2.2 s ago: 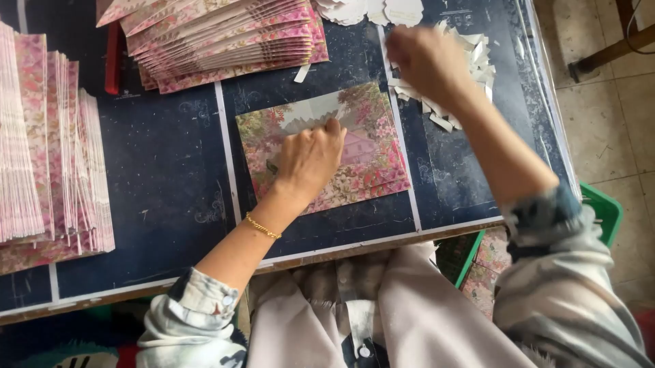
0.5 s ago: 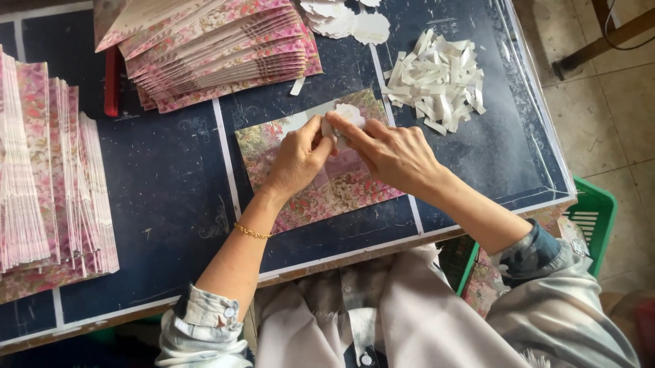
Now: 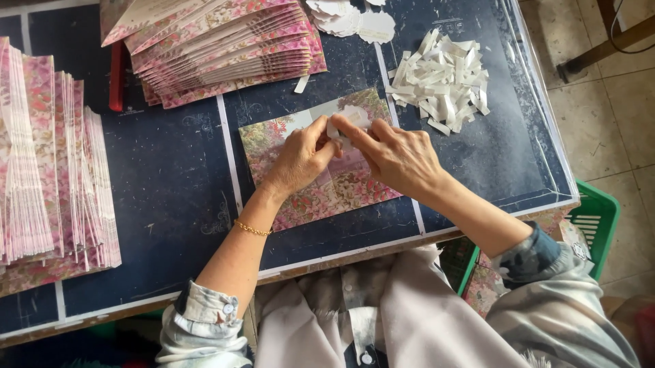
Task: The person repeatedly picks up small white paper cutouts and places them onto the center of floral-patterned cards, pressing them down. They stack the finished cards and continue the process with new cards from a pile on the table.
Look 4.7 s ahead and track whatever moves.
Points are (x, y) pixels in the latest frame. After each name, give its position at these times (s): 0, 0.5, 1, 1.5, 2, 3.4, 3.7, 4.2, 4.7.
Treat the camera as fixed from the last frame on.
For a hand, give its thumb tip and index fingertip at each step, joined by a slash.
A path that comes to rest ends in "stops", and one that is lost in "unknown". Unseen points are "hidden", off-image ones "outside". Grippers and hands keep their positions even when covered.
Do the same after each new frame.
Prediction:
small pink craft knife: (342, 137) (362, 120) (351, 116) (339, 129) (335, 130) (331, 176) (336, 195) (344, 153) (375, 20)
white scalloped paper label with gold border: (349, 120) (345, 116) (333, 148) (327, 154) (322, 153) (324, 156) hidden hidden hidden
white scalloped paper label with gold border: (376, 27) (376, 27) (376, 27) (376, 27) (376, 27) (376, 27) (376, 27) (376, 27) (366, 43)
pink floral gatefold card: (179, 8) (179, 8) hidden hidden hidden hidden (316, 111) (322, 154) (321, 157)
left hand: (336, 145)/(338, 144) (341, 130)/(340, 142) (292, 117)/(293, 98) (295, 157)/(299, 115) (308, 167)/(308, 116) unknown
right hand: (359, 145)/(333, 119) (363, 130)/(373, 125) (336, 150)/(354, 143) (335, 157)/(340, 145) (334, 156)/(329, 128) (337, 182)/(331, 155) (347, 190)/(340, 169) (361, 146)/(363, 140) (373, 60)/(391, 40)

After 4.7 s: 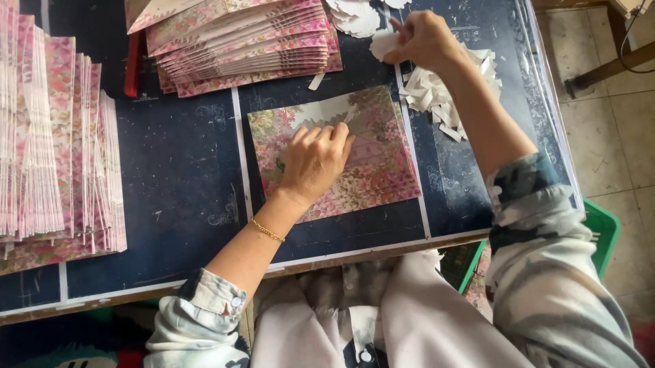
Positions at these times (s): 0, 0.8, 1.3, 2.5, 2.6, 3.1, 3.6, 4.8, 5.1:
small pink craft knife: (394, 22) (379, 67) (341, 129) (358, 123) (357, 123) (362, 122) (358, 126) (332, 162) (366, 243)
white scalloped paper label with gold border: (387, 44) (335, 82) (336, 98) (338, 149) (337, 149) (336, 148) (334, 147) (334, 145) hidden
pink floral gatefold card: (205, 5) (205, 5) (205, 5) hidden hidden hidden hidden (261, 11) (329, 132)
left hand: (352, 137)/(343, 131) (343, 124)/(339, 120) (328, 123)/(329, 131) (302, 125)/(310, 98) (304, 125)/(311, 98) (303, 128)/(311, 96) (322, 163)/(322, 126) outside (281, 154)/(285, 125)
right hand: (388, 63)/(408, 44) (360, 94)/(360, 84) (349, 122)/(327, 98) (349, 150)/(355, 137) (349, 150)/(354, 136) (345, 149)/(349, 133) (346, 153)/(344, 134) (348, 157)/(340, 139) (362, 230)/(351, 221)

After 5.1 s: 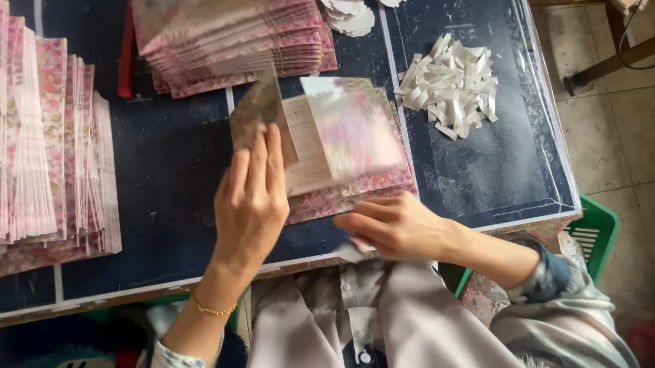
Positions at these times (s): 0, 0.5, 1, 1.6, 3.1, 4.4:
small pink craft knife: (356, 246) (344, 146) (353, 115) (365, 72) (353, 120) (341, 133)
white scalloped paper label with gold border: hidden hidden outside (336, 95) (330, 140) (316, 152)
pink floral gatefold card: (315, 135) (321, 154) stops
left hand: (268, 158)/(271, 128) (334, 171)/(319, 160) (340, 121)/(329, 134) (328, 110)/(312, 135) (292, 125)/(301, 100) (292, 138)/(296, 112)
right hand: (352, 233)/(341, 224) (358, 140)/(370, 147) outside (355, 93)/(376, 98) (343, 145)/(354, 146) (324, 156)/(320, 135)

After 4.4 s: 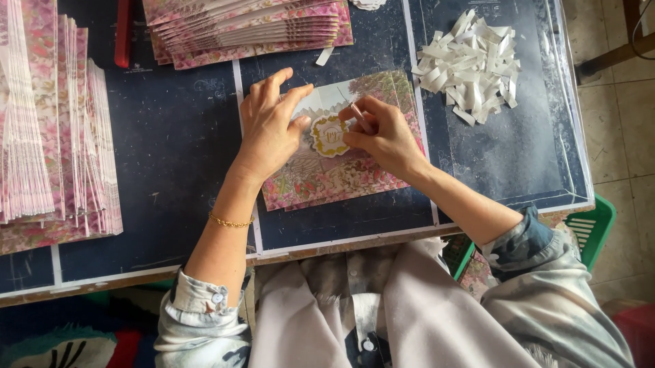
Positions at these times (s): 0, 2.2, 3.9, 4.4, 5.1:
small pink craft knife: (358, 116) (330, 147) outside outside (345, 119)
white scalloped paper label with gold border: hidden hidden outside (394, 10) (335, 63)
pink floral gatefold card: hidden outside (331, 141) stops
left hand: (304, 120)/(310, 91) outside (360, 122)/(353, 111) (361, 121)/(354, 112) (325, 81)/(330, 104)
right hand: (339, 139)/(336, 117) (345, 144)/(343, 138) outside (398, 20)/(417, 2) (352, 94)/(331, 62)

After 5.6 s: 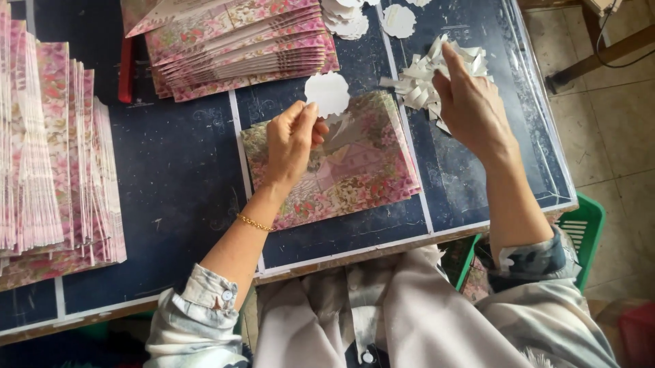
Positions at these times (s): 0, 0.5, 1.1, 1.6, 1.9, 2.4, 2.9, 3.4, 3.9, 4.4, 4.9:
small pink craft knife: (336, 127) (336, 117) (342, 128) (342, 132) (344, 133) (344, 132) (345, 130) (344, 132) (323, 155) (324, 161) (396, 231)
white scalloped paper label with gold border: (326, 94) (328, 112) (326, 158) (326, 160) (325, 157) (325, 157) (326, 156) (325, 157) (323, 160) (323, 160) hidden
pink floral gatefold card: (205, 8) (205, 8) hidden hidden hidden hidden hidden hidden hidden hidden (333, 146)
left hand: (316, 105)/(326, 128) (324, 109)/(337, 126) (295, 96)/(315, 96) (310, 141)/(323, 104) (307, 162)/(318, 106) (308, 165)/(318, 108) (309, 165)/(320, 112) (308, 166)/(321, 115) (280, 115)/(292, 87) unknown
right hand: (433, 81)/(435, 53) (349, 110)/(355, 115) (337, 153)/(367, 142) (340, 156)/(342, 144) (340, 156)/(336, 140) (340, 156)/(336, 142) (337, 156)/(336, 143) (336, 156)/(334, 141) (338, 160)/(335, 154) (337, 161)/(331, 155) (386, 191)/(373, 192)

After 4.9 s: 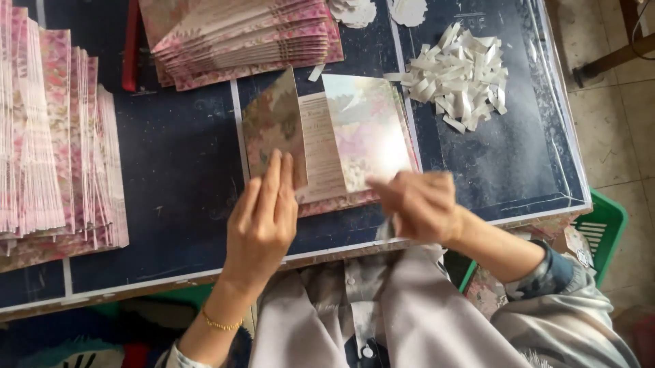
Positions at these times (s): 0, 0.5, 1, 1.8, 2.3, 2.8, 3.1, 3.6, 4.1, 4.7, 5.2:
small pink craft knife: (389, 227) (386, 67) outside (346, 122) (370, 94) (368, 81) (349, 114) (343, 123) (335, 122) (331, 125) (336, 128)
white scalloped paper label with gold border: (407, 10) (407, 10) (398, 23) (326, 90) (327, 96) (340, 88) (322, 140) stops
pink floral gatefold card: (325, 138) (325, 153) stops
left hand: (290, 184)/(289, 158) (344, 145)/(343, 135) (350, 126)/(343, 121) (333, 109)/(335, 127) (321, 100)/(333, 125) (303, 106)/(322, 103) (306, 114)/(293, 98) (305, 113)/(301, 106) (311, 127)/(306, 98) (310, 133)/(306, 99) (312, 133)/(305, 97)
right hand: (381, 186)/(367, 187) (388, 79)/(395, 88) (406, 30)/(426, 16) (359, 104)/(332, 75) (369, 116)/(385, 97) (378, 94)/(376, 100) (344, 135)/(357, 129) (339, 136)/(341, 128) (339, 135)/(341, 132) (343, 136)/(353, 137) (340, 136)/(337, 130)

